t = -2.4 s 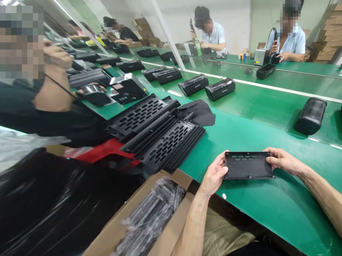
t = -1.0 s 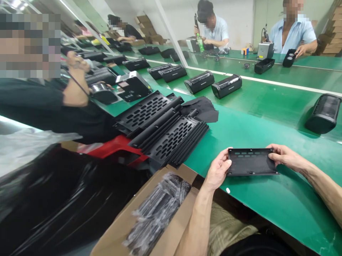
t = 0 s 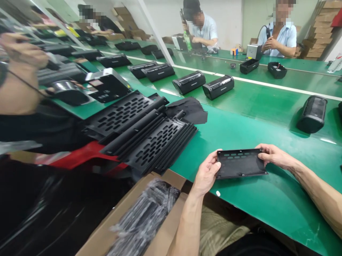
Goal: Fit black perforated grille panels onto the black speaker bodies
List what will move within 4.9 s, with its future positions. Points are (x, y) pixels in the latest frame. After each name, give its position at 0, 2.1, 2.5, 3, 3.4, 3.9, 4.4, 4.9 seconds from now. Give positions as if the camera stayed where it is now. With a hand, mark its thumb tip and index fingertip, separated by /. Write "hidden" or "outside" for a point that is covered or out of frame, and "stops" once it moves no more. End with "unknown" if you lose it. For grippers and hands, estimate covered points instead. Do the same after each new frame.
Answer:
black perforated grille panel: (240, 163) (204, 194) (193, 205) (182, 213) hidden hidden hidden hidden
black speaker body: (312, 114) (287, 105) (234, 162) (224, 176) (214, 169) (231, 153) (250, 130) (246, 152)
left hand: (221, 162)/(222, 150) (212, 170)/(236, 157) (221, 172)/(234, 156) (222, 176)/(233, 151) (221, 167)/(221, 141) (220, 153)/(202, 112) (221, 144)/(232, 127) (235, 158)/(221, 126)
right hand: (256, 159)/(255, 155) (287, 103)/(282, 104) (253, 158)/(252, 129) (250, 167)/(248, 136) (250, 166)/(250, 133) (265, 155)/(268, 127) (277, 156)/(281, 106) (264, 154)/(254, 129)

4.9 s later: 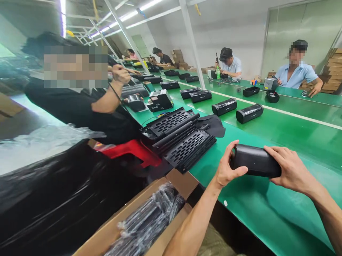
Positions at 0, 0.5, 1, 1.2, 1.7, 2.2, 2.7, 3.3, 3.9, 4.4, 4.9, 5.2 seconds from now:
black perforated grille panel: hidden hidden (253, 158) (255, 158) (256, 149) (255, 143) (253, 141) (332, 138) outside stops
black speaker body: (255, 161) (253, 157) (253, 158) (255, 158) (256, 151) (254, 145) (253, 144) (329, 143) outside stops
left hand: (245, 169)/(236, 140) (234, 166)/(226, 140) (235, 144)/(235, 140) (236, 142)/(237, 142) (238, 136)/(237, 132) (241, 130)/(240, 132) (236, 130)/(236, 133) (251, 145)/(254, 142) (251, 141)/(251, 149) (249, 145)/(247, 153) (237, 153)/(232, 162) (221, 173)/(218, 184)
right hand: (273, 173)/(264, 147) (271, 169)/(274, 145) (273, 157)/(269, 148) (272, 158)/(269, 148) (273, 152)/(269, 150) (263, 157)/(275, 144) (262, 160)/(273, 144) (319, 131)/(334, 138) (252, 128)/(258, 132) (221, 133)/(226, 136) (205, 121)/(198, 116) (205, 121)/(198, 119)

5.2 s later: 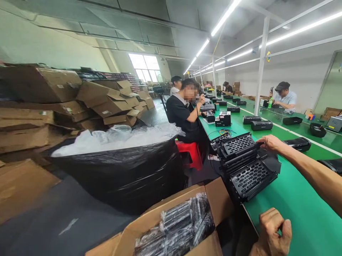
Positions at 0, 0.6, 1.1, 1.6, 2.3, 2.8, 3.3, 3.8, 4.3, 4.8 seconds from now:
black perforated grille panel: (238, 145) (235, 146) (313, 192) (329, 251) (329, 251) (329, 249) (321, 245) (329, 239) (331, 239) (327, 230)
black mesh cloth sheet: hidden (269, 155) (269, 155) (269, 155) (337, 222) (332, 251) (322, 247) (330, 241) (332, 240) (328, 231)
left hand: (285, 223)/(279, 236) (282, 217)/(282, 215) (281, 209)/(283, 217) (279, 208)/(280, 219) (320, 214)/(317, 210) (311, 221)/(306, 227) (293, 218)/(291, 215) (309, 217)/(299, 208) (307, 222)/(300, 205) (305, 216)/(296, 200)
right hand: (262, 147)/(255, 143) (241, 140)/(239, 138) (320, 183)/(324, 187) (278, 167)/(279, 168) outside outside outside/(341, 233) outside outside outside

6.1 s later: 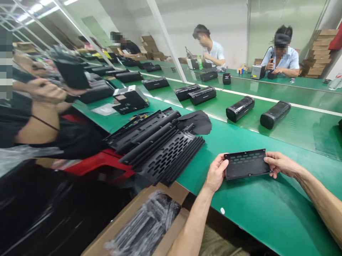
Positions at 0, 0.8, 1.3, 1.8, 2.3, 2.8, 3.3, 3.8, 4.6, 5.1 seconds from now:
black perforated grille panel: (247, 164) (248, 166) (248, 167) (248, 168) (248, 169) (247, 167) (246, 167) (246, 166) (243, 180) (224, 175)
black mesh cloth sheet: (247, 165) (248, 167) (248, 167) (248, 169) (248, 170) (247, 168) (246, 168) (246, 167) (243, 180) (225, 175)
black speaker body: (275, 114) (275, 114) (275, 114) (275, 114) (275, 114) (275, 114) (275, 114) (275, 114) (275, 114) (289, 110)
left hand: (229, 159)/(230, 156) (229, 159)/(231, 157) (230, 160)/(232, 157) (228, 164)/(231, 158) (228, 164)/(231, 158) (228, 163)/(230, 157) (229, 162)/(229, 157) (229, 161)/(230, 156) (227, 155)/(238, 169) (222, 156)/(242, 168)
right hand: (261, 162)/(263, 163) (259, 160)/(269, 166) (260, 158)/(270, 167) (266, 164)/(271, 169) (265, 164)/(270, 169) (264, 168)/(268, 168) (266, 173)/(269, 167) (265, 171)/(266, 166) (259, 159)/(263, 164) unknown

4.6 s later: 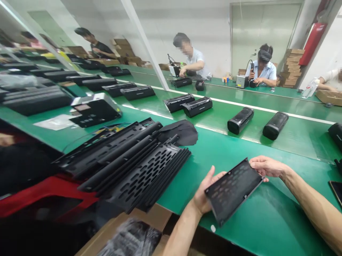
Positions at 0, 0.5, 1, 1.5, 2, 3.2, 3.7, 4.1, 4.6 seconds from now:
black perforated grille panel: (234, 191) (214, 188) (211, 181) (221, 180) (223, 186) hidden hidden hidden hidden
black mesh cloth sheet: (234, 191) (214, 188) (211, 181) (221, 180) hidden hidden hidden hidden hidden
black speaker body: (275, 125) (277, 119) (278, 115) (261, 139) (231, 175) (248, 156) (261, 143) (251, 160) (251, 160)
left hand: (216, 166)/(228, 180) (210, 168)/(232, 178) (197, 169)/(221, 166) (201, 178)/(223, 162) (213, 183)/(228, 161) (220, 168)/(212, 131) (230, 157)/(242, 150) (239, 171)/(223, 139) (212, 166)/(199, 139)

